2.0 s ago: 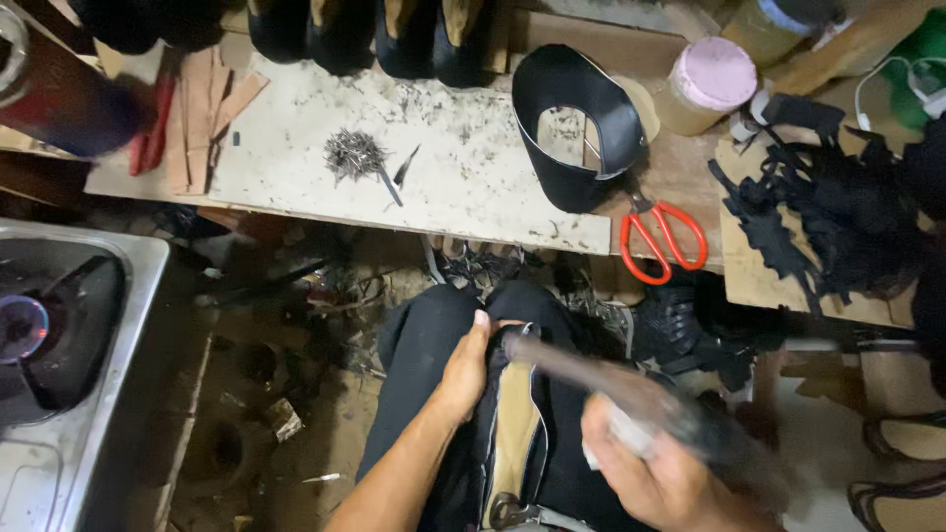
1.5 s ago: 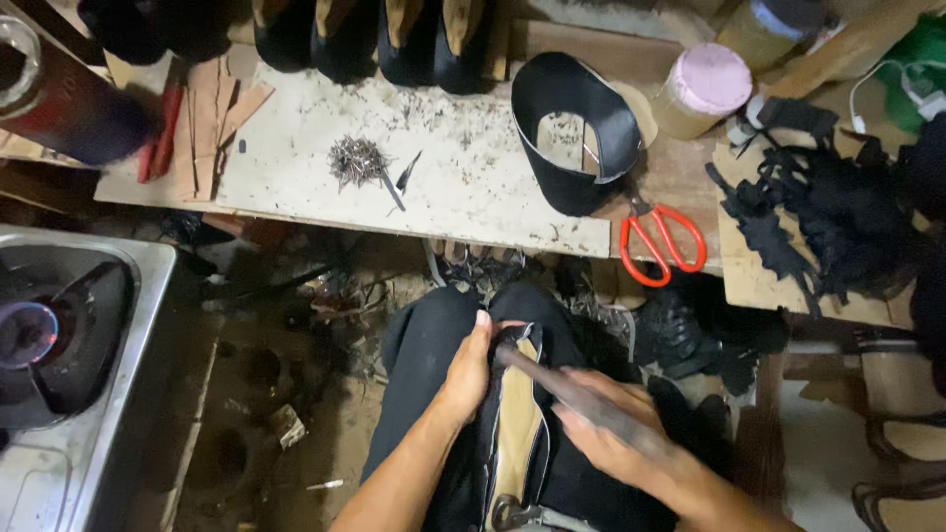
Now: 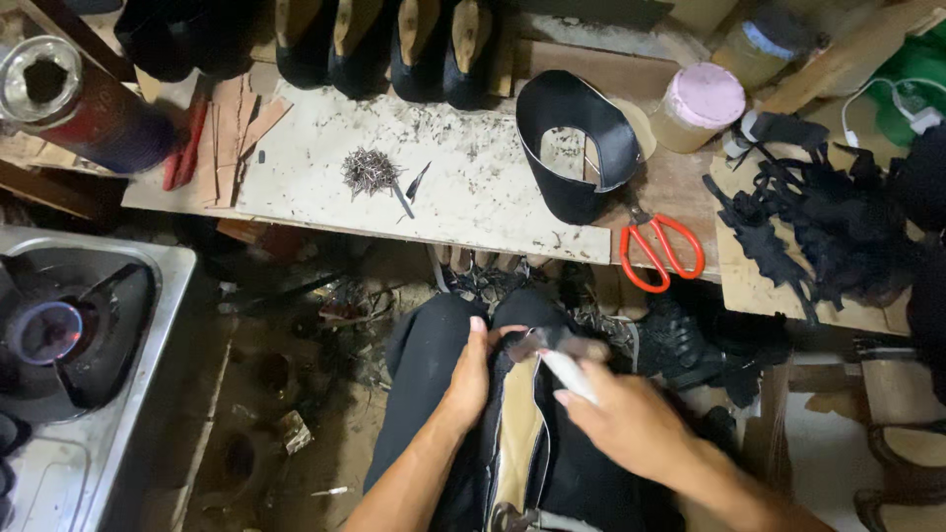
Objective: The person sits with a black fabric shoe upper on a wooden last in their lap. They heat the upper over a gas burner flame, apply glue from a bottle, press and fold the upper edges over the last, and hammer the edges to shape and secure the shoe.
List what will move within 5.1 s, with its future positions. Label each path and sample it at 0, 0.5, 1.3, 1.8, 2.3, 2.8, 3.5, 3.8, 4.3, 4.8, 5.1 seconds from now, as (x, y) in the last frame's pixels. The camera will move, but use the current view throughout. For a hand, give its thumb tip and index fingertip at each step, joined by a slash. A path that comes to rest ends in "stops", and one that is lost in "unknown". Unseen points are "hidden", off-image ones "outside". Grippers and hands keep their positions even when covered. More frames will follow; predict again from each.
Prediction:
black shoe upper on wooden last: (517, 424) (519, 426) (520, 453) (517, 443) (520, 465) (517, 477) (562, 483) (565, 481) (539, 467) (492, 462) (501, 474)
hammer with white wrapped handle: (573, 378) (599, 347) (680, 253) (707, 250) stops
lasting pliers with white wrapped handles: (538, 522) (538, 522) (538, 522) (538, 522) outside (679, 479) (613, 469) (616, 454) (590, 433) (539, 404) (561, 434)
left hand: (477, 315)/(530, 328) (474, 319)/(532, 332) (535, 381)/(517, 361) (519, 397)/(521, 362) (527, 420)/(523, 384) (530, 441)/(524, 397) (579, 493)/(569, 432) (581, 495)/(574, 432) (555, 472)/(544, 414) (477, 458)/(488, 387) (495, 473)/(500, 408)
right hand: (574, 403)/(576, 377) (578, 379)/(580, 352) (680, 282)/(694, 245) (582, 467)/(575, 448) (609, 521)/(580, 526) (725, 510)/(653, 443) (648, 530)/(622, 512) (663, 520)/(609, 470) (622, 505)/(598, 434) (568, 464)/(540, 410) (571, 512)/(549, 452)

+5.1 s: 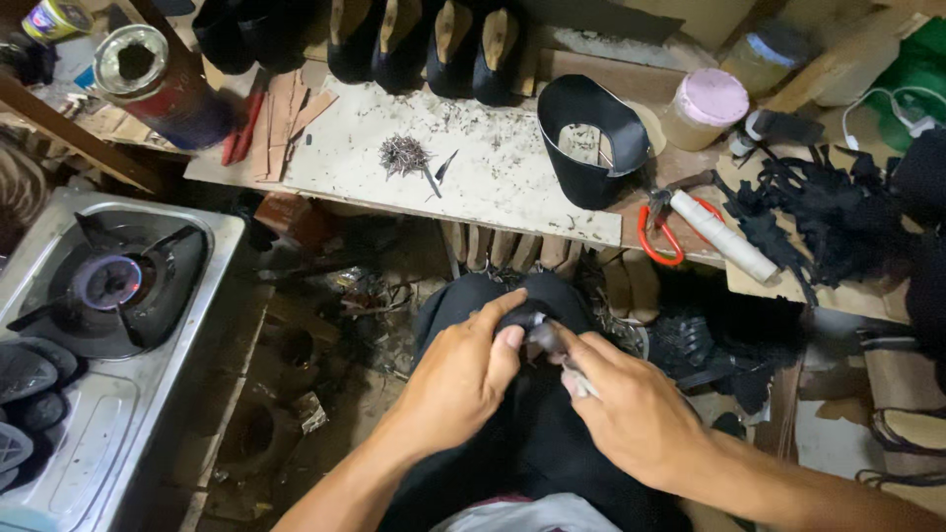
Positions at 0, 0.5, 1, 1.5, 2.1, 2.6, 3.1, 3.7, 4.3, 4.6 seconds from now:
black shoe upper on wooden last: (520, 337) (523, 353) (538, 349) (541, 352) (561, 374) (552, 383) (538, 390) (522, 399) (517, 405) (513, 405)
lasting pliers with white wrapped handles: (569, 366) (577, 360) (581, 361) (582, 369) (576, 388) (561, 406) (544, 419) (539, 441) (528, 464) (528, 468)
left hand: (516, 329)/(521, 291) (531, 374)/(533, 304) (529, 353)/(537, 306) (541, 361)/(535, 321) (551, 381)/(544, 341) (539, 396)/(533, 350) (519, 411)/(519, 365) (512, 431)/(516, 384) (504, 448)/(507, 400) (497, 449)/(501, 402)
right hand: (576, 391)/(559, 339) (615, 394)/(572, 326) (635, 390)/(590, 327) (619, 406)/(582, 335) (625, 431)/(594, 364) (600, 446)/(576, 379) (577, 455)/(559, 392) (554, 477)/(545, 433) (547, 493)/(538, 441) (538, 495)/(531, 464)

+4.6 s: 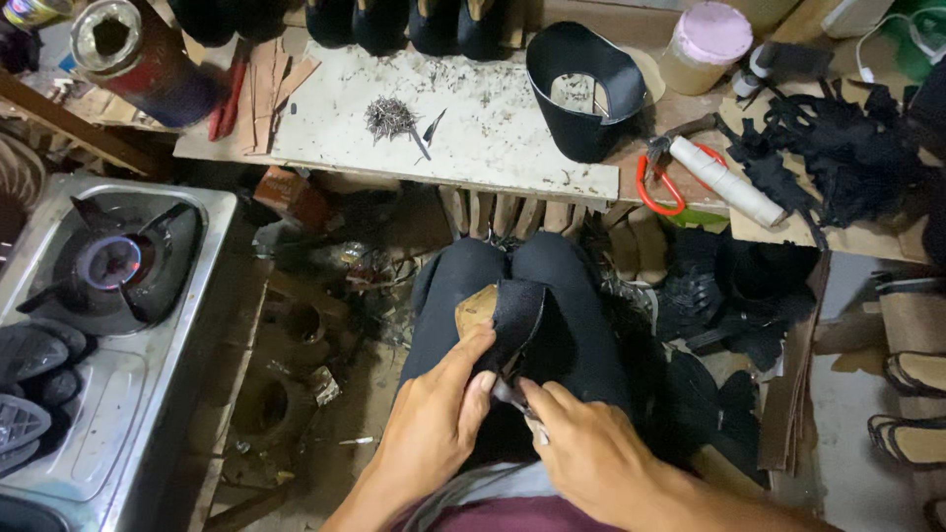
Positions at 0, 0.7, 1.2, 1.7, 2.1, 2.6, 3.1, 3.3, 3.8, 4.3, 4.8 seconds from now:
black shoe upper on wooden last: (498, 337) (498, 335) (499, 327) (478, 345) (506, 349) (492, 337) (508, 316) (515, 303) (528, 281) stops
hammer with white wrapped handle: (715, 174) (715, 174) (715, 174) (715, 174) (715, 174) (715, 174) (715, 174) (719, 168) (800, 195) (631, 329) (595, 296)
lasting pliers with white wrapped handles: (528, 414) (529, 418) (523, 411) (556, 436) (568, 425) stops
left hand: (483, 380)/(486, 335) (485, 388)/(487, 344) (485, 376)/(486, 341) (439, 348)/(456, 319) (450, 287)/(443, 274) (449, 276)/(444, 272) (489, 236)/(490, 245) (495, 193)/(516, 218) (531, 167)/(550, 201) (533, 175)/(549, 209) (528, 166)/(548, 206)
right hand: (530, 428)/(524, 400) (537, 440)/(529, 437) (524, 416)/(539, 417) (551, 425)/(539, 398) (488, 291)/(474, 292) (477, 290)/(466, 290) (560, 218)/(565, 206) (671, 153)/(687, 119) (736, 157)/(754, 137) (601, 295)/(608, 270) (589, 262)/(590, 243)

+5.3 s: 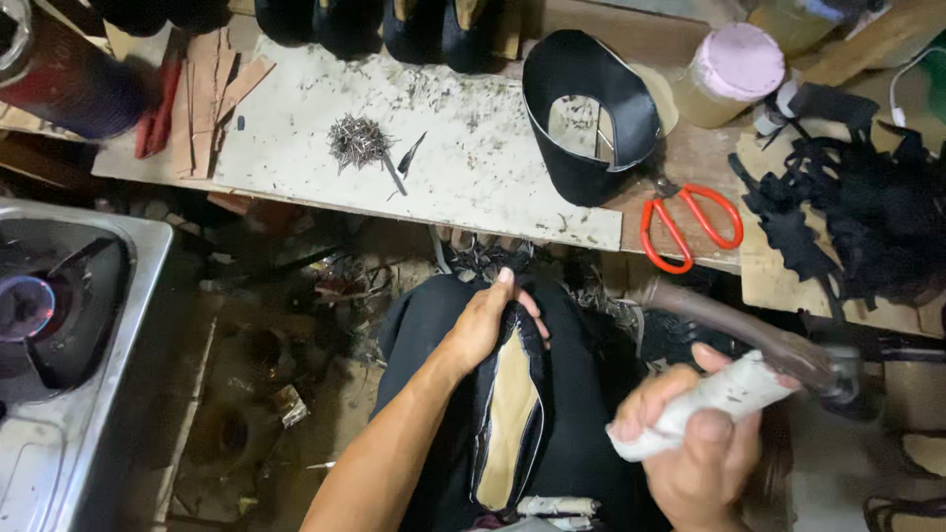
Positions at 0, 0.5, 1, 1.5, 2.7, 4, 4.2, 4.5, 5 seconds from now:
black shoe upper on wooden last: (510, 406) (510, 411) (512, 417) (502, 438) (465, 483) (494, 462) (472, 474) outside outside
hammer with white wrapped handle: (732, 390) (574, 351) (604, 335) (658, 385) (711, 271) stops
left hand: (505, 265)/(537, 314) (497, 261)/(538, 313) (496, 266)/(542, 314) (482, 316)/(529, 352) (422, 391)/(457, 387) (408, 345)/(454, 318) (407, 351)/(440, 340) (462, 432)/(496, 404) outside/(488, 430)
right hand: (633, 400)/(628, 350) (582, 359)/(588, 336) (613, 373)/(614, 337) (653, 427)/(646, 382) (658, 373)/(669, 341) outside/(554, 486) outside outside outside/(511, 421)

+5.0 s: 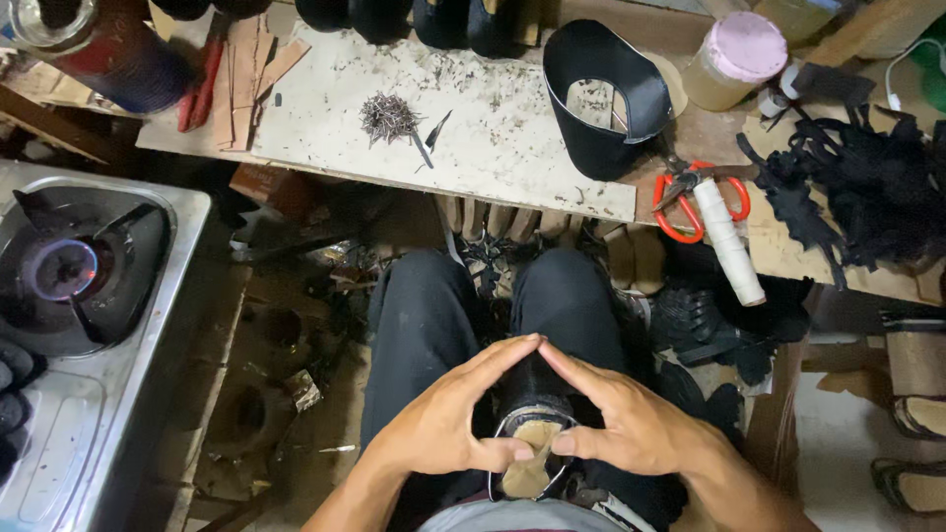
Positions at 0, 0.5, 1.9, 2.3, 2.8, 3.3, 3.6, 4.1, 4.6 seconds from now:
black shoe upper on wooden last: (532, 426) (543, 417) (531, 407) (543, 418) (586, 393) (523, 311) (523, 315) (524, 302) (531, 295)
lasting pliers with white wrapped handles: (613, 510) (613, 510) (622, 491) (652, 445) (648, 435) (546, 403) (534, 402) (531, 369) (559, 344)
left hand: (525, 458)/(534, 334) (559, 429)/(541, 333) (534, 362)/(518, 301) (545, 404)/(530, 316) (580, 466)/(546, 361) (479, 361)/(476, 302) (481, 382)/(487, 327) (487, 346)/(501, 311) (513, 325)/(526, 287)
right hand: (556, 444)/(549, 341) (569, 414)/(554, 348) (626, 494)/(611, 451) (630, 471)/(618, 419) (621, 449)/(612, 447) (538, 415)/(522, 389) (534, 410)/(516, 364) (542, 389)/(528, 344) (566, 365)/(551, 323)

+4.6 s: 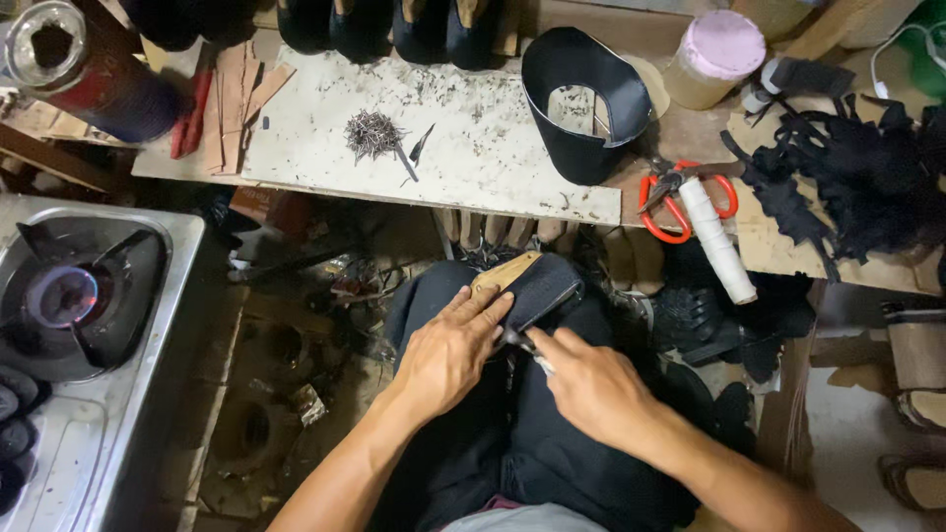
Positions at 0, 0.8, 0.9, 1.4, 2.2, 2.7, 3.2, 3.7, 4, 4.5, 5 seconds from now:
black shoe upper on wooden last: (511, 303) (514, 291) (512, 293) (510, 287) (491, 300) (483, 304) (490, 303) (487, 310) (533, 275) (488, 307) (480, 309)
lasting pliers with white wrapped handles: (532, 352) (556, 323) (559, 323) (558, 315) (534, 325) (500, 363) (473, 363) (513, 399) (533, 414) (508, 385) (499, 375)
left hand: (495, 333)/(506, 294) (511, 314)/(517, 277) (518, 308)/(519, 271) (506, 301)/(516, 251) (455, 323)/(457, 292) (456, 355)/(446, 292) (447, 361)/(447, 288) (518, 315)/(512, 250) (537, 271)/(529, 199) (453, 368)/(458, 319) (438, 364)/(454, 323)
right hand: (549, 372)/(534, 329) (574, 346)/(571, 309) (576, 345)/(571, 306) (553, 327)/(566, 330) (535, 341)/(552, 344) (491, 373)/(505, 362) (476, 379)/(496, 377) (507, 410)/(528, 419) (526, 429)/(525, 436) (509, 401)/(509, 390) (504, 401)/(501, 374)

